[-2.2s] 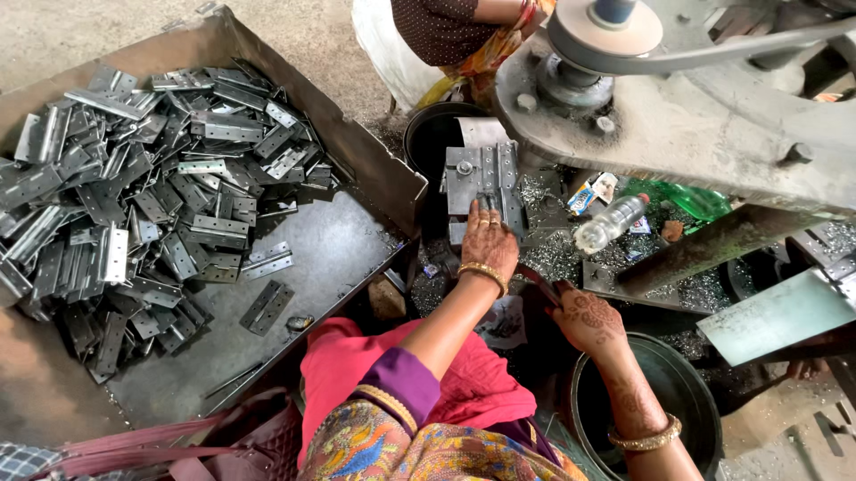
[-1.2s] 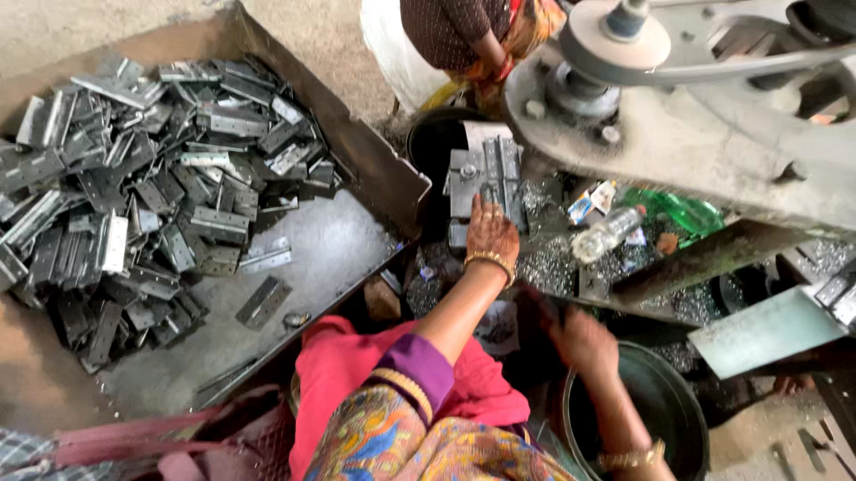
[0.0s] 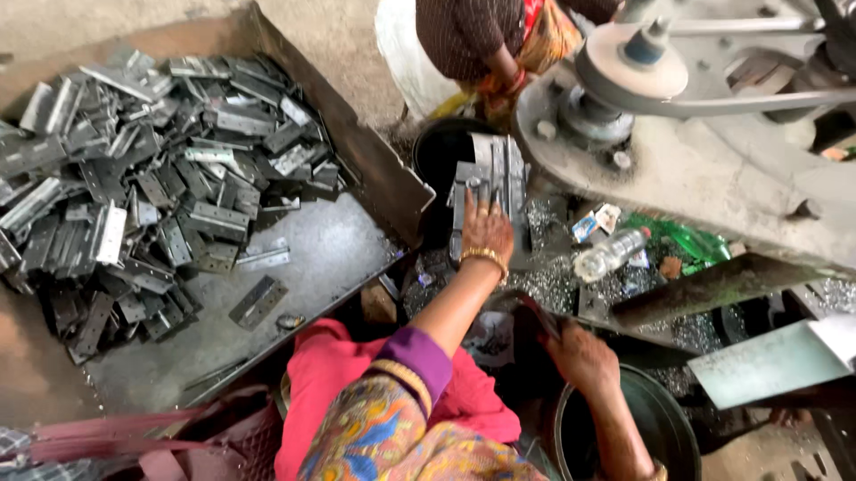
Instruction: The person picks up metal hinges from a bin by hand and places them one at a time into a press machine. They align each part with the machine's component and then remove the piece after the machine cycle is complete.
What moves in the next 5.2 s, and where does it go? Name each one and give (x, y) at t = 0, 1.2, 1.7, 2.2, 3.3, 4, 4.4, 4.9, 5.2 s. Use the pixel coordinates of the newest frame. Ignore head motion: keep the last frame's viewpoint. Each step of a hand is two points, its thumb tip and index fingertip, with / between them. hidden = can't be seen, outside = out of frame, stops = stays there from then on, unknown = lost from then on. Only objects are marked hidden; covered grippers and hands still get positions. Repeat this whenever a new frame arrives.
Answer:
curved dark red machine lever: (538, 314) (534, 318) (533, 316) (535, 321) (532, 342) (524, 350) (531, 337) (526, 314) (527, 317)
gray steel hinge: (500, 198) (503, 246) (502, 249) (503, 238) (501, 238) (493, 205) stops
left hand: (506, 221)/(499, 210) (510, 271)/(506, 256) (510, 272)/(499, 256) (510, 262)/(500, 245) (506, 256)/(495, 244) (495, 241)/(491, 225) (498, 237)/(490, 222) (497, 236)/(488, 228) (498, 240)/(490, 239)
right hand: (544, 339)/(564, 334) (554, 326)/(566, 318) (543, 338)/(561, 329) (536, 348)/(556, 333) (532, 359)/(551, 358) (527, 375)/(544, 371) (536, 366)/(553, 350) (527, 340)/(548, 329) (528, 342)/(550, 329)

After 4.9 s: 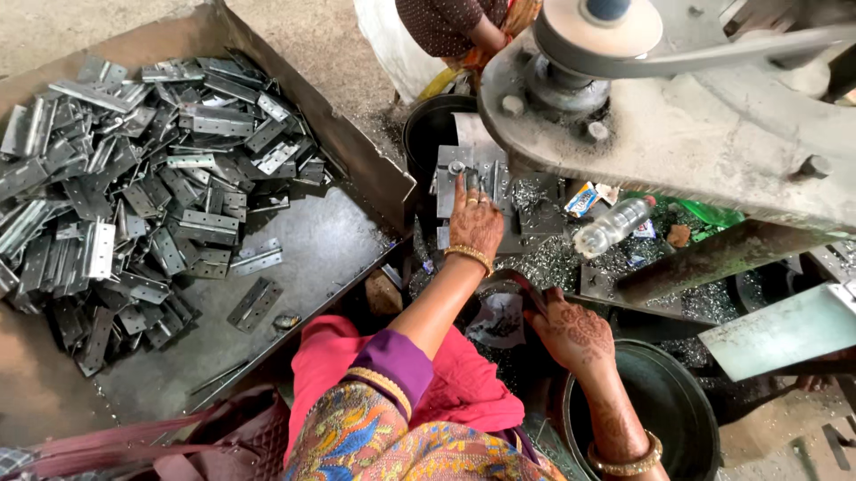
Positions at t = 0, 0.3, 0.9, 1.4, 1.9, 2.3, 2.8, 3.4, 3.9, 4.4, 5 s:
curved dark red machine lever: (527, 289) (528, 292) (528, 283) (529, 292) (532, 289) (538, 317) (540, 321) (529, 280) (531, 272) (535, 275) (515, 272)
gray steel hinge: (488, 182) (489, 184) (492, 173) (489, 177) (494, 200) (489, 180) (498, 176) (492, 179) stops
dark steel hinge: (254, 303) (254, 303) (254, 303) (254, 303) (254, 303) (254, 303) (254, 303) (248, 321) (270, 302) (272, 302) (259, 288)
left hand: (494, 212)/(485, 204) (495, 216)/(488, 215) (494, 211)/(488, 208) (490, 172)/(488, 167) (495, 231)/(489, 220) (496, 213)/(490, 199) (499, 211)/(495, 199) (295, 298)/(269, 277) (284, 288)/(282, 286) (293, 306)/(282, 277) (272, 290)/(248, 282)
right hand: (529, 314)/(551, 302) (530, 316)/(553, 302) (531, 304)/(555, 294) (535, 314)/(551, 301) (532, 309)/(552, 296) (541, 339)/(561, 330) (544, 342)/(562, 340) (550, 290)/(567, 281) (562, 278)/(574, 270) (561, 280)/(575, 271) (539, 282)/(554, 280)

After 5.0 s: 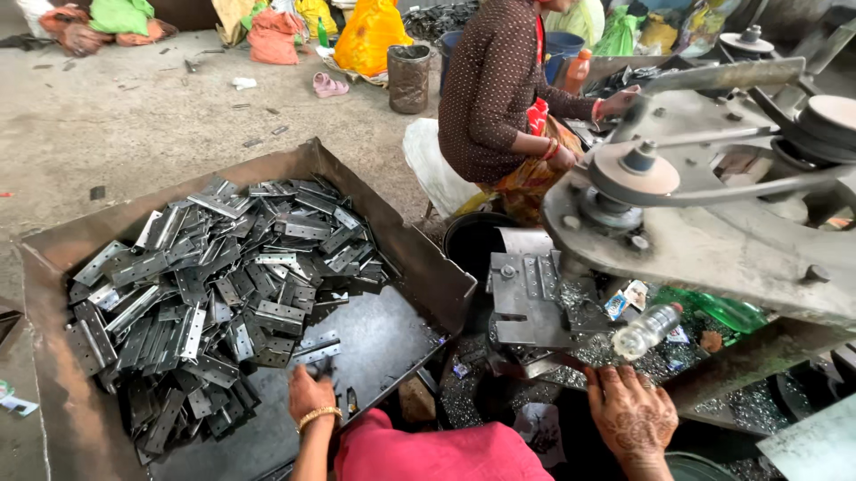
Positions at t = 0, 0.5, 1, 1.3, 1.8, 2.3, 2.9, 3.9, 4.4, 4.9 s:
curved dark red machine lever: (567, 361) (579, 380) (575, 393) (571, 388) (572, 423) (574, 419) (571, 403) (581, 393) (571, 384) (569, 390)
gray steel hinge: (540, 277) (540, 277) (540, 277) (540, 277) (538, 268) (533, 253) (531, 249) stops
dark steel hinge: (320, 370) (400, 314) (543, 331) (540, 315) (536, 307) (531, 289) (529, 281) (562, 304) (529, 309) (530, 306)
left hand: (324, 374)/(303, 365) (391, 319)/(383, 311) (547, 365)/(545, 339) (537, 339)/(528, 334) (537, 328)/(526, 311) (536, 315)/(524, 299) (531, 310)/(520, 299) (565, 334)/(560, 325) (536, 334)/(526, 328) (536, 326)/(529, 314)
right hand: (591, 371)/(605, 369) (592, 406)/(601, 406) (582, 419)/(599, 405) (572, 417)/(589, 392) (573, 448)/(587, 437) (577, 447)/(592, 445) (576, 432)/(596, 432) (583, 399)/(593, 389) (577, 404)/(591, 390) (581, 419)/(597, 418)

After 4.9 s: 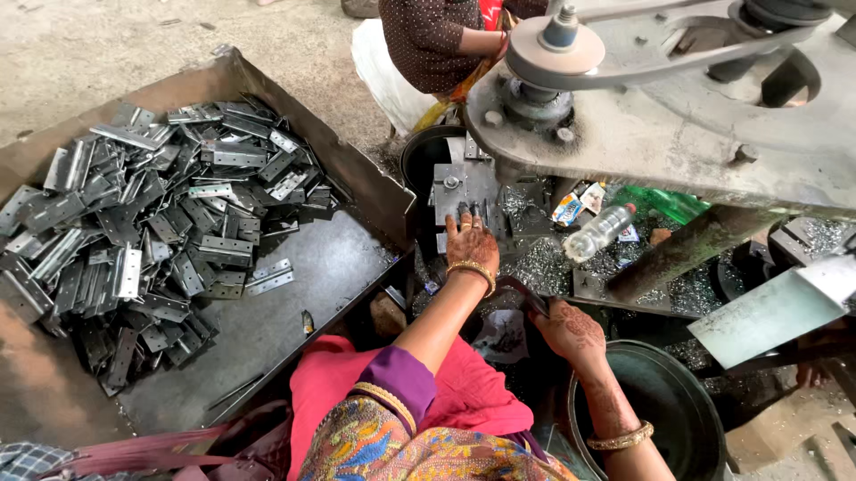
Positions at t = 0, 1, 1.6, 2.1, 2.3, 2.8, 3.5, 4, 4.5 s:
curved dark red machine lever: (526, 294) (534, 326) (532, 324) (528, 279) (542, 269) (514, 269) (526, 297) (531, 327) (532, 331)
dark steel hinge: (479, 216) (482, 201) (476, 189) (483, 183) (483, 183) (483, 183) (483, 183) (479, 178) (477, 163)
shiny silver hinge: (269, 278) (269, 278) (269, 278) (258, 269) (260, 243) (266, 297) (478, 239) (477, 218) (478, 203)
left hand: (488, 236)/(483, 225) (487, 229)/(481, 211) (490, 227)/(484, 210) (306, 262)/(301, 251) (287, 249)/(278, 239) (275, 309)/(266, 292) (487, 259)/(481, 247) (488, 241)/(478, 236) (485, 225)/(476, 211)
right hand: (536, 319)/(553, 317) (533, 345)/(550, 342) (535, 349)/(552, 347) (564, 283)/(570, 279) (583, 274)/(586, 279) (538, 274)/(547, 267) (534, 322)/(553, 306) (531, 345)/(547, 335) (534, 352)/(550, 343)

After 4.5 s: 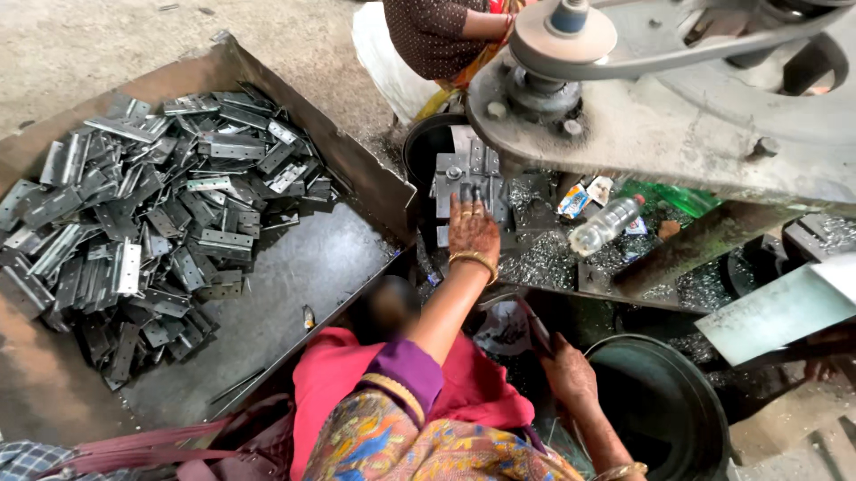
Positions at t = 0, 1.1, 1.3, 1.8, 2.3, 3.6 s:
curved dark red machine lever: (535, 326) (534, 310) (540, 312) (535, 320) (527, 283) (533, 332)
shiny silver hinge: (484, 198) (487, 188) (488, 179) (481, 179) (500, 250) (486, 205)
left hand: (491, 220)/(482, 205) (493, 211)/(481, 195) (491, 211)/(484, 196) (486, 202)/(481, 196) (495, 257)/(499, 247) (491, 233)/(486, 213)
right hand: (537, 347)/(553, 338) (538, 325)/(558, 325) (542, 331)/(559, 328) (539, 346)/(554, 342) (534, 294)/(546, 281) (530, 344)/(548, 340)

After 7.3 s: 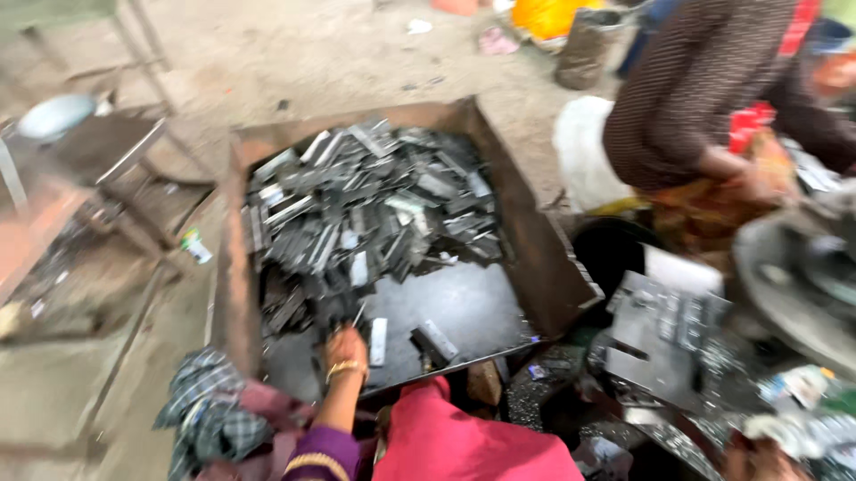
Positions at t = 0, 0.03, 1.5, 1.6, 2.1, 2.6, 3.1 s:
curved dark red machine lever: (689, 434) (684, 425) outside outside outside (681, 466) (686, 474)
shiny silver hinge: (679, 318) (679, 318) (692, 318) (682, 328) (682, 320) (682, 301) (684, 290)
gray steel hinge: (342, 318) (343, 326) (667, 353) (660, 362) (664, 360) (668, 337) (674, 325)
left hand: (350, 328)/(352, 332) (350, 333)/(352, 337) (659, 392)/(651, 379) (660, 387)/(653, 371) (656, 390)/(648, 374) (659, 374)/(649, 360) (669, 363)/(662, 347)
right hand: (725, 434)/(744, 429) (725, 437)/(745, 432) outside outside outside outside outside

